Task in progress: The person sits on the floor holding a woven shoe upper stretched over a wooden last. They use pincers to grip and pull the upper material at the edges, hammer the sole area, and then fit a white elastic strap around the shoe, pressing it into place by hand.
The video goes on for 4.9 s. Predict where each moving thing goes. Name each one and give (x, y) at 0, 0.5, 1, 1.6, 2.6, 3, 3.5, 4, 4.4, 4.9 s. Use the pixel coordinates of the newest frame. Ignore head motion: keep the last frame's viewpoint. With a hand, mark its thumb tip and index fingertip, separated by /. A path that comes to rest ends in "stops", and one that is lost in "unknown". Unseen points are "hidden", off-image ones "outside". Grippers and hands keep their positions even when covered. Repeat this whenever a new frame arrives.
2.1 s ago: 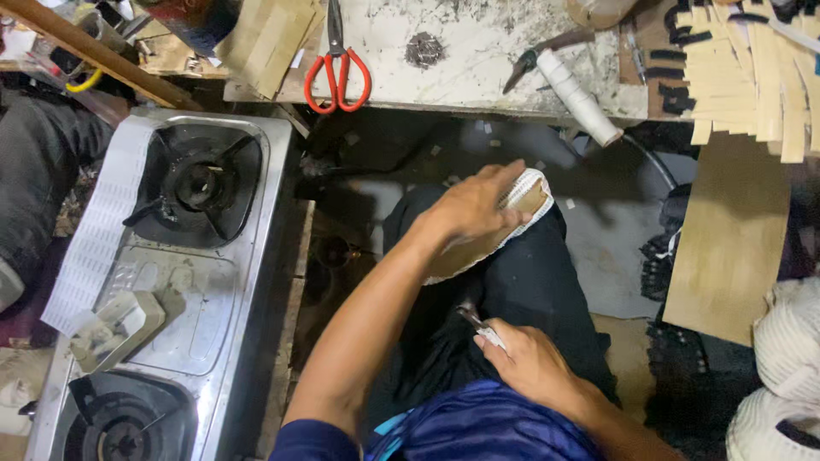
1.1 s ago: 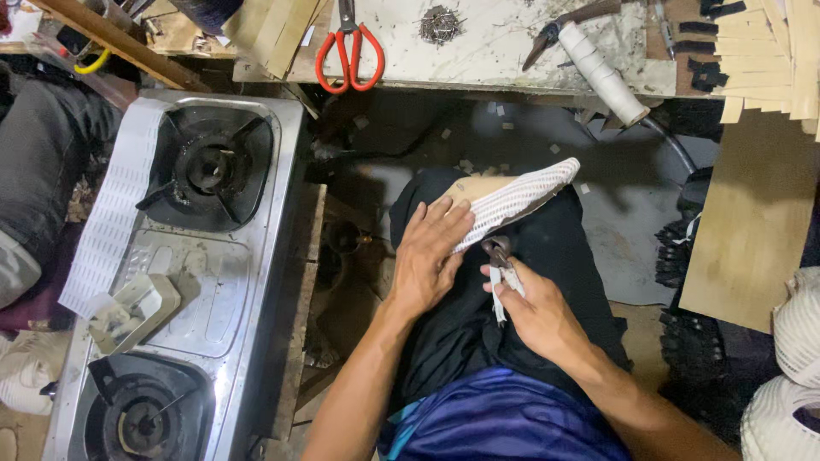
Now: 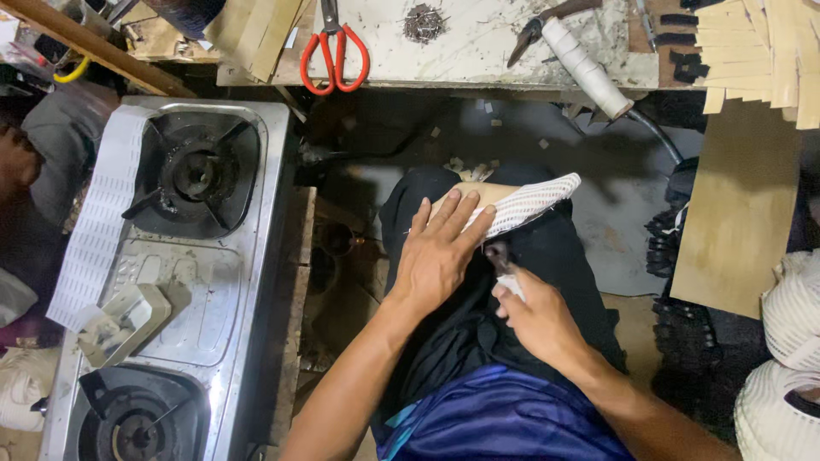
white woven shoe on wooden last: (502, 207) (505, 208) (510, 200) (516, 203) (517, 202) (521, 201) (505, 192) (509, 194) (509, 193) (493, 295)
pincers with white-wrapped handles: (505, 274) (523, 257) (521, 255) (539, 250) (536, 234) (563, 227) (546, 203) (543, 250) (507, 230) (567, 257)
left hand: (474, 245)/(491, 207) (471, 251)/(492, 212) (498, 226)/(511, 186) (495, 238)/(514, 194) (503, 221)/(514, 177) (507, 217)/(517, 173) (445, 218)/(444, 192) (442, 221)/(448, 200) (442, 222)/(448, 198) (480, 278)/(504, 234)
right hand: (504, 290)/(499, 266) (529, 275)/(523, 235) (524, 279)/(522, 246) (537, 264)/(537, 234) (534, 244)/(542, 238) (547, 236)/(553, 232) (539, 219)/(547, 214) (507, 241)/(509, 233) (499, 240)/(507, 235) (559, 267)/(545, 265)

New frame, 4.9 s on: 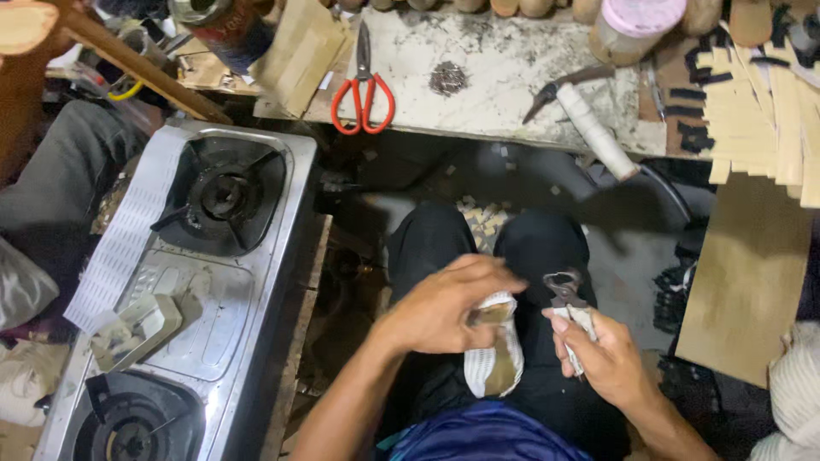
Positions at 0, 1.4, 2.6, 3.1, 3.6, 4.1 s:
white woven shoe on wooden last: (493, 346) (519, 329) (522, 347) (519, 353) (519, 357) (515, 359)
pincers with white-wrapped handles: (570, 311) (581, 325) (579, 337) (563, 328) (568, 332) (562, 339)
left hand: (482, 328)/(508, 286) (538, 304)/(526, 236) (542, 315)/(548, 268) (538, 317)/(555, 271) (542, 317)/(552, 277) (532, 314)/(544, 283)
right hand: (561, 321)/(548, 317) (594, 360)/(579, 302) (574, 356)/(573, 309) (574, 354)/(573, 303) (573, 363)/(575, 306) (561, 358)/(569, 306)

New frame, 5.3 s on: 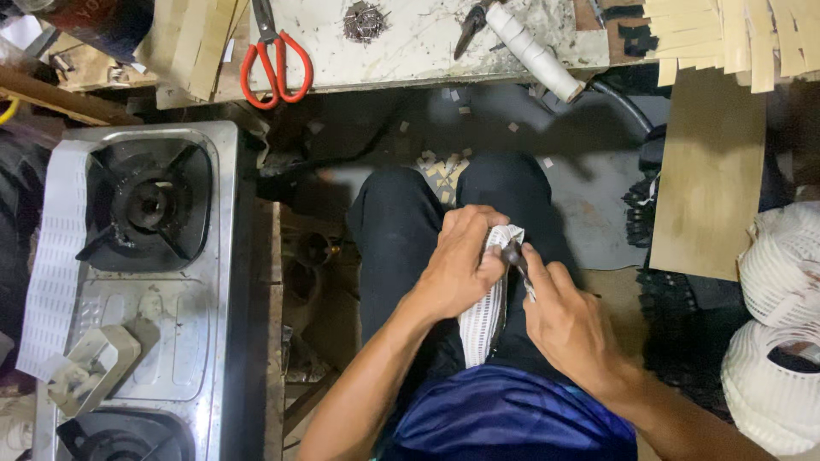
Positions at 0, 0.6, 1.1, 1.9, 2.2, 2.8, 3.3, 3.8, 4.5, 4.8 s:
white woven shoe on wooden last: (484, 302) (485, 300) (484, 303) (473, 290) (476, 290) (425, 211) (415, 212) (409, 217) (412, 224) (411, 225)
pincers with white-wrapped handles: (523, 271) (528, 282) (519, 288) (513, 261) (502, 260) (470, 252) (450, 238) (430, 260) (429, 271) (437, 278)
left hand: (494, 255)/(502, 220) (493, 252)/(502, 225) (488, 248)/(490, 231) (452, 216)/(469, 217) (457, 214)/(474, 216) (410, 238)/(409, 210) (402, 235)/(397, 208) (391, 244)/(386, 220) (395, 249)/(392, 220) (399, 267)/(397, 228)
right hand: (527, 298)/(526, 246) (531, 303)/(530, 257) (523, 309)/(523, 263) (508, 278)/(517, 272) (501, 277)/(513, 272) (469, 266)/(459, 245) (470, 264)/(444, 211) (448, 283)/(423, 229) (441, 285)/(425, 238) (443, 297)/(431, 252)

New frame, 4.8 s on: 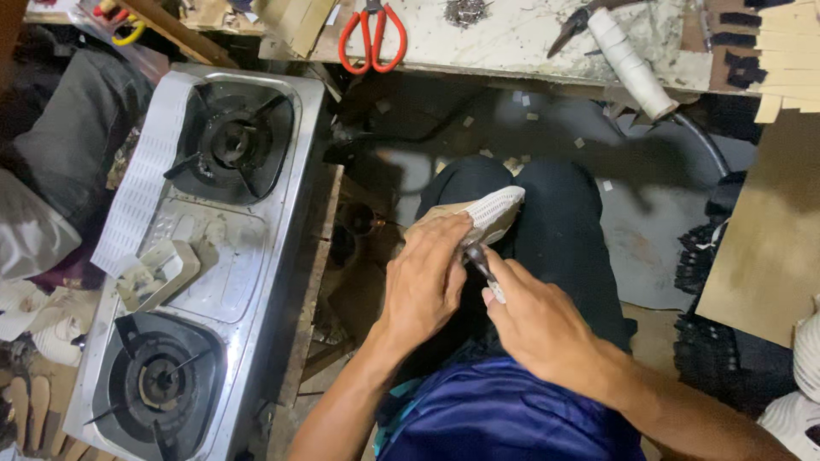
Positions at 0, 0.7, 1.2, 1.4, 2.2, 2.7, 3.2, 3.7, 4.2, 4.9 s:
white woven shoe on wooden last: (477, 218) (474, 224) (513, 209) (520, 210) (520, 205) (513, 212) (517, 209) stops
pincers with white-wrapped handles: (488, 275) (480, 285) (532, 338) (538, 340) (560, 346) stops
hammer with white-wrapped handle: (623, 54) (623, 54) (623, 54) (623, 54) (623, 54) (623, 54) (628, 47) (543, 260) (523, 239) (560, 301)
left hand: (455, 256)/(463, 218) (449, 257)/(455, 230) (451, 227)/(459, 196) (467, 252)/(467, 199) (466, 249)/(469, 203) (468, 250)/(471, 215) (466, 247)/(466, 211) (469, 244)/(458, 191) (473, 239)/(458, 188) (479, 234)/(459, 185)
right hand: (488, 296)/(485, 249) (480, 299)/(471, 268) (534, 354)/(523, 314) (512, 338)/(504, 305) (476, 222)/(477, 213) (558, 148)/(564, 125) (637, 85)/(656, 37) (533, 275)/(537, 253) (515, 270)/(513, 234) (499, 289)/(502, 246)

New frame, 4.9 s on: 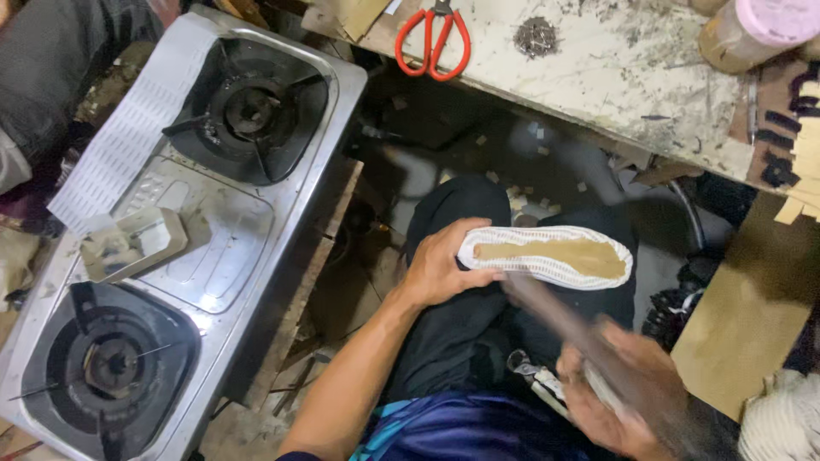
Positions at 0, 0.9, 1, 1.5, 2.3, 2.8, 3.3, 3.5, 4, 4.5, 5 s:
white woven shoe on wooden last: (546, 256) (550, 259) (549, 259) (550, 265) (560, 277) (559, 285) (559, 284) (556, 284) (557, 279) (554, 274) (484, 253)
hammer with white-wrapped handle: (612, 384) (564, 324) (578, 318) (604, 347) (663, 345) (730, 397) (645, 340) (777, 411) (725, 397) (668, 358) (698, 182)
left hand: (500, 276)/(487, 222) (500, 281)/(489, 225) (501, 284)/(488, 227) (499, 290)/(487, 238) (525, 271)/(543, 240) (521, 279)/(541, 247) (519, 280)/(544, 245) (520, 279)/(544, 245) (523, 273)/(547, 241) (517, 293)/(551, 236) (445, 247)/(512, 269)
right hand: (539, 351)/(550, 309) (545, 343)/(558, 320) (555, 349)/(563, 332) (555, 339)/(566, 318) (630, 361)/(642, 337) (650, 366)/(657, 357) (640, 360)/(654, 353) (691, 377)/(699, 355) (699, 383)/(703, 367) (638, 360)/(641, 344) (672, 211)/(712, 161)

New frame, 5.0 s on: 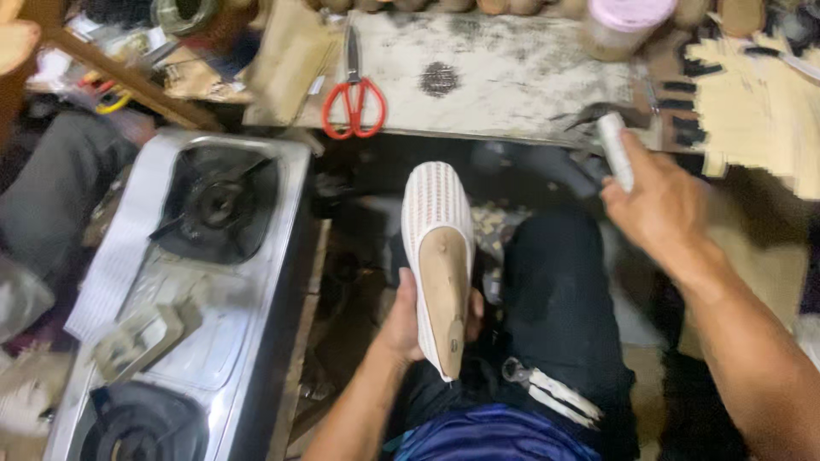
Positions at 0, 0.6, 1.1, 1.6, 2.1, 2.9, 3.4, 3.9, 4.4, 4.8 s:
white woven shoe on wooden last: (438, 266) (406, 261) (436, 274) (433, 273) (382, 278) (403, 303) (484, 323) (602, 374) (594, 359) (586, 369)
pincers with white-wrapped handles: (551, 391) (515, 379) (508, 393) (513, 401) (542, 309) (501, 64) (527, 100) stops
white elastic strap: (794, 61) (794, 61) (794, 61) (794, 61) (794, 61) (794, 61) (794, 61) (794, 61) outside outside
left hand: (400, 270)/(471, 275) (383, 251)/(444, 246) (411, 256)/(466, 256) (422, 275)/(457, 260) (380, 278)/(414, 265) (400, 326)/(436, 310) (458, 349)/(499, 356) (584, 412)/(556, 322) (574, 391)/(527, 323) (503, 346)/(511, 333)
right hand: (607, 185)/(624, 132) (519, 392)/(516, 343) (520, 412)/(501, 387) (507, 413)/(481, 383) (533, 320)/(534, 303) (487, 86)/(513, 61) (512, 254)/(493, 236) (605, 283)/(597, 266) outside outside

